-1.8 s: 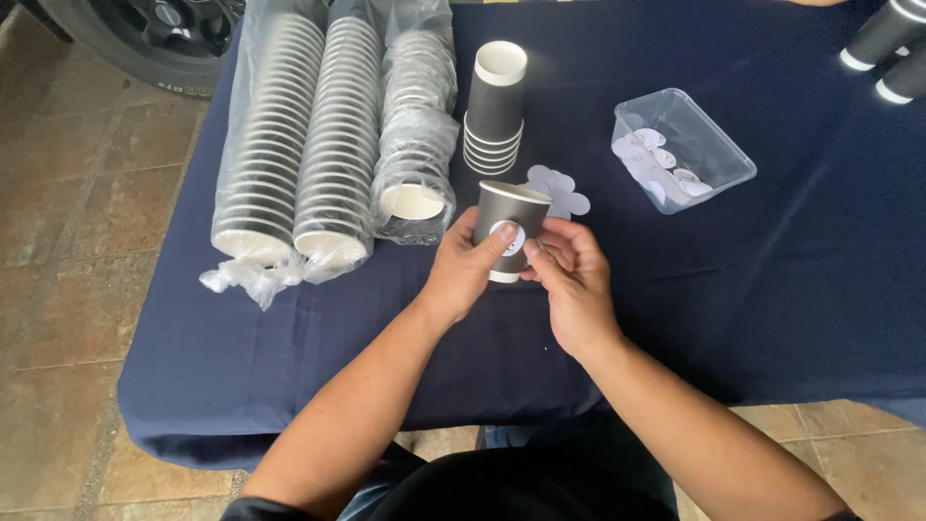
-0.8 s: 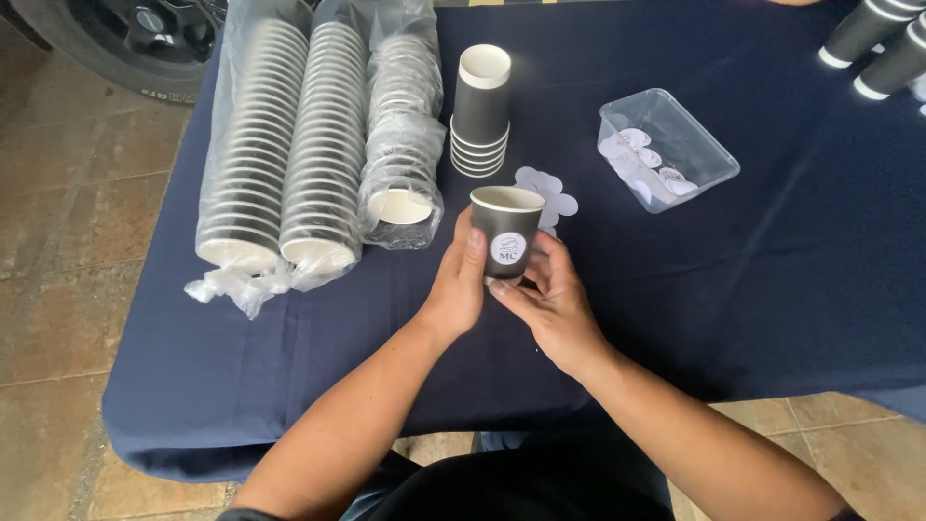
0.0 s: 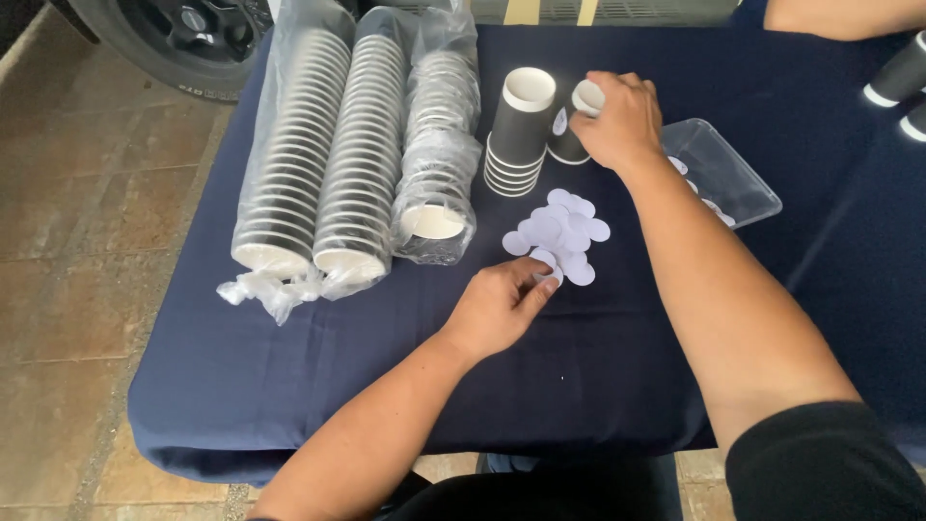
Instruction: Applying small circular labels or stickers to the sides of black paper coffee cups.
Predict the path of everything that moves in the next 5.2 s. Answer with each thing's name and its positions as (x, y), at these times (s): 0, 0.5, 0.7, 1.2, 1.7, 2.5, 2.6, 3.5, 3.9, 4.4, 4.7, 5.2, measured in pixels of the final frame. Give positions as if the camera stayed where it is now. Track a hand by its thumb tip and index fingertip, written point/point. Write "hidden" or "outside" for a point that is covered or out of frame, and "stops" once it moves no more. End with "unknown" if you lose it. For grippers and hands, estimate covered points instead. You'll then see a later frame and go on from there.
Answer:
round white logo sticker: hidden hidden hidden (666, 166) (660, 148) (543, 223) stops
left hand: (552, 283)/(550, 278) (546, 265)/(505, 298) (543, 271)/(524, 301) (536, 273)/(529, 294) (541, 238)/(549, 244) (525, 216)/(538, 221) (531, 221)/(530, 208) (547, 230)/(545, 223) stops
right hand: (581, 115)/(587, 75) (672, 153)/(675, 159) (665, 165)/(666, 159) (674, 167)/(673, 161) (677, 142)/(661, 130) (561, 223)/(555, 214) stops

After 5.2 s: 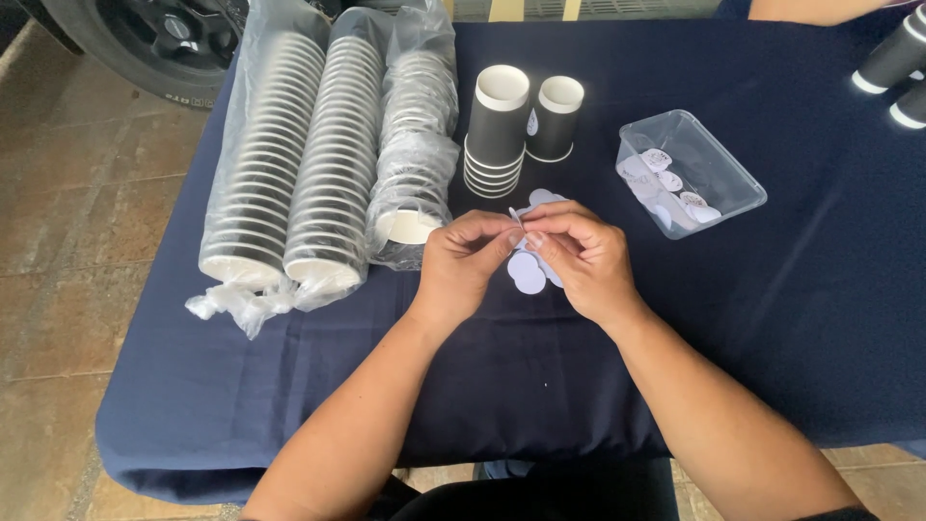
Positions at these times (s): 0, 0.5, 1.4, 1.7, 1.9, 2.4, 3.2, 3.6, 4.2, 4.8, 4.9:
black paper cup: (498, 114) (498, 114) (498, 114) (498, 114) (498, 114) (498, 114) (498, 114) (498, 114) (498, 114) (515, 119) (522, 148)
stack of black paper cups: (493, 165) (493, 165) (493, 165) (493, 165) (493, 165) (493, 165) (493, 165) (493, 165) (493, 165) (539, 144) (565, 147)
round white logo sticker: (518, 221) (517, 222) (517, 221) (517, 222) (517, 222) (517, 222) (555, 207) (550, 255) (556, 190) (639, 135) (660, 146)
left hand: (523, 232)/(524, 225) (525, 233)/(524, 225) (526, 232)/(524, 225) (525, 233)/(522, 226) (526, 233)/(522, 227) (525, 233)/(523, 228) (514, 238)/(515, 236) (528, 247)/(516, 229) (536, 173)/(527, 150) (520, 130)/(493, 80) (517, 175)/(497, 109)
right hand: (531, 232)/(527, 224) (532, 233)/(528, 226) (531, 234)/(527, 226) (530, 236)/(526, 229) (529, 235)/(525, 228) (531, 234)/(527, 229) (572, 204)/(567, 202) (550, 261)/(529, 246) (579, 205)/(570, 194) (602, 178)/(636, 147) (626, 166)/(658, 159)

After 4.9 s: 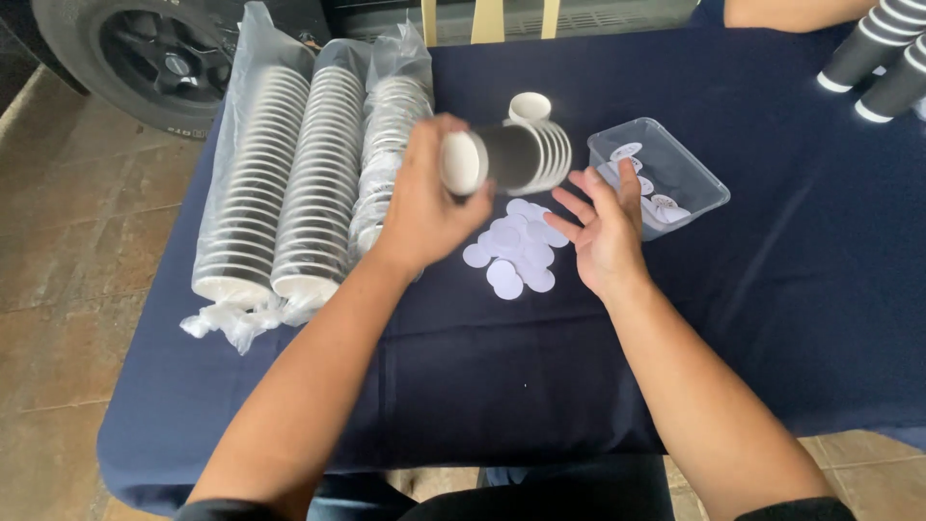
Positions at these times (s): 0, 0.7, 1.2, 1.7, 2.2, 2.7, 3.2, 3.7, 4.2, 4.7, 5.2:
black paper cup: (488, 159) (463, 177) (459, 156) (478, 163) (527, 208) (552, 220) (558, 219) (649, 151) (597, 168) (474, 204) (510, 230)
stack of black paper cups: (532, 156) (497, 227) (490, 223) (486, 227) (493, 270) (513, 295) (517, 294) (502, 195) (475, 155) stops
black paper cup: hidden hidden hidden hidden hidden hidden hidden (506, 173) (473, 146) stops
round white logo sticker: (625, 151) (568, 150) (603, 130) (586, 142) (617, 120) (612, 107) (620, 102) (745, 103) (687, 112) (576, 156) (585, 145)
left hand: (486, 185)/(461, 125) (470, 169)/(409, 118) (467, 167)/(457, 158) (469, 183)/(447, 159) (491, 212)/(526, 233) (553, 291)/(518, 210) (562, 288)/(524, 215) (534, 216)/(483, 161) (505, 170)/(429, 125) (468, 188)/(484, 206) (475, 213)/(499, 216)
right hand: (591, 171)/(627, 163) (547, 219)/(569, 161) (542, 222)/(603, 150) (501, 245)/(582, 164) (562, 208)/(618, 141) (570, 222)/(615, 126) (572, 219)/(620, 118) (669, 143)/(742, 111) (618, 165)/(684, 129) (490, 266)/(576, 173) (519, 239)/(586, 161)

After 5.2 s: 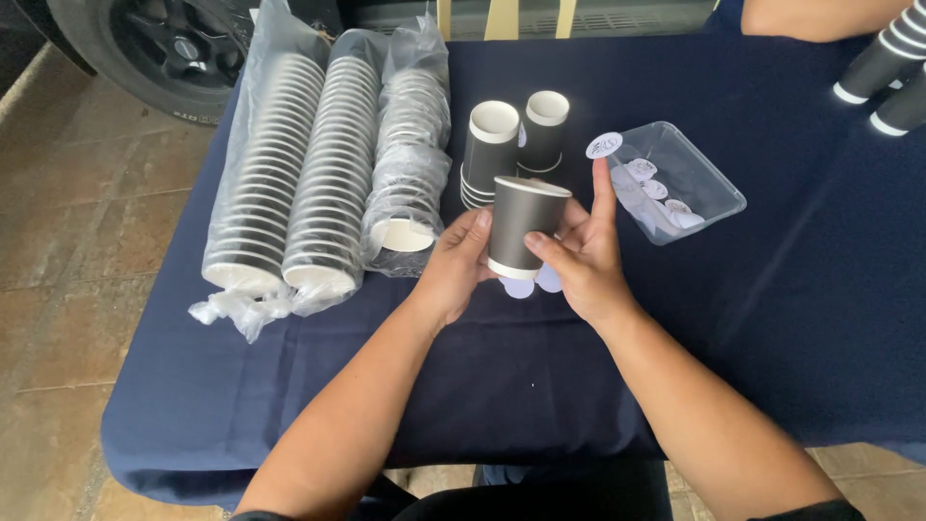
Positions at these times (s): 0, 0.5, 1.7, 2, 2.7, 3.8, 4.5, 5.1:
black paper cup: (524, 227) (491, 223) (487, 230) (489, 230) (493, 231) (526, 206) (536, 118) (537, 124)
round white logo sticker: (603, 145) (587, 141) (501, 238) (501, 238) (499, 239) (520, 228) (521, 127) (519, 134)
left hand: (490, 209)/(512, 213) (480, 207)/(507, 215) (475, 203)/(507, 211) (480, 205)/(509, 212) (507, 222)/(502, 217) (494, 232)/(501, 204) (475, 224)/(486, 219) (482, 231)/(494, 226)
right hand: (533, 237)/(603, 161) (567, 216)/(601, 157) (517, 239)/(517, 240) (515, 239)/(514, 240) (507, 240)/(540, 223) (512, 245)/(564, 184) (530, 111)/(556, 67) (636, 181)/(642, 170)

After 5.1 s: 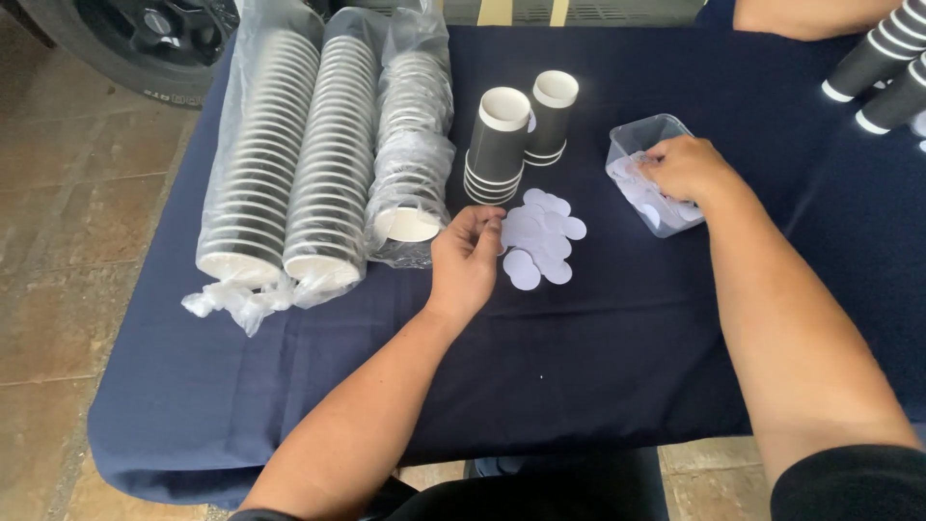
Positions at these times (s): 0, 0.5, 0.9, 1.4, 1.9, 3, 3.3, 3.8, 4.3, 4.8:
round white logo sticker: hidden hidden (654, 160) (566, 185) (520, 225) (516, 219) stops
left hand: (492, 222)/(504, 217) (493, 223)/(504, 218) (492, 224)/(504, 219) (514, 224)/(530, 230) (505, 223)/(514, 232) (524, 229)/(523, 222) stops
right hand: (640, 174)/(645, 163) (653, 152)/(647, 155) (661, 153)/(656, 150) (578, 190)/(579, 189) (527, 224)/(525, 212) (530, 229)/(526, 223) stops

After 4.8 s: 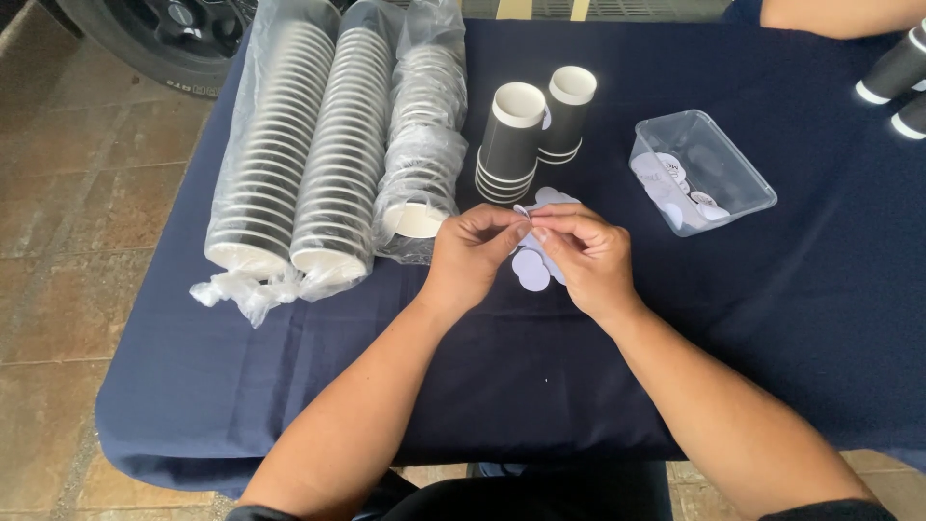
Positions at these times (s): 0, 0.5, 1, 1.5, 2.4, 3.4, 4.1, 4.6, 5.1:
stack of black paper cups: (511, 142) (511, 142) (511, 142) (511, 142) (511, 142) (511, 142) (554, 193) (506, 175) (506, 151)
black paper cup: (512, 130) (512, 130) (512, 130) (512, 130) (512, 130) (512, 130) (556, 158) (475, 95) (554, 196)
round white logo sticker: (522, 214) (525, 217) (530, 218) (529, 218) (551, 210) (611, 133) (620, 112) (555, 108) (676, 120)
left hand: (530, 225)/(531, 218) (529, 228)/(531, 221) (534, 229)/(533, 223) (537, 229)/(534, 224) (521, 237)/(524, 233) (532, 151)/(495, 78) (579, 164)/(550, 115) (473, 70)/(421, 43) (508, 163)/(530, 188)
right hand: (535, 232)/(532, 223) (536, 231)/(534, 226) (542, 227)/(539, 225) (541, 229)/(537, 225) (566, 204)/(559, 203) (591, 192)/(613, 149) (528, 222)/(612, 130) (491, 206)/(559, 118) (584, 226)/(671, 137)

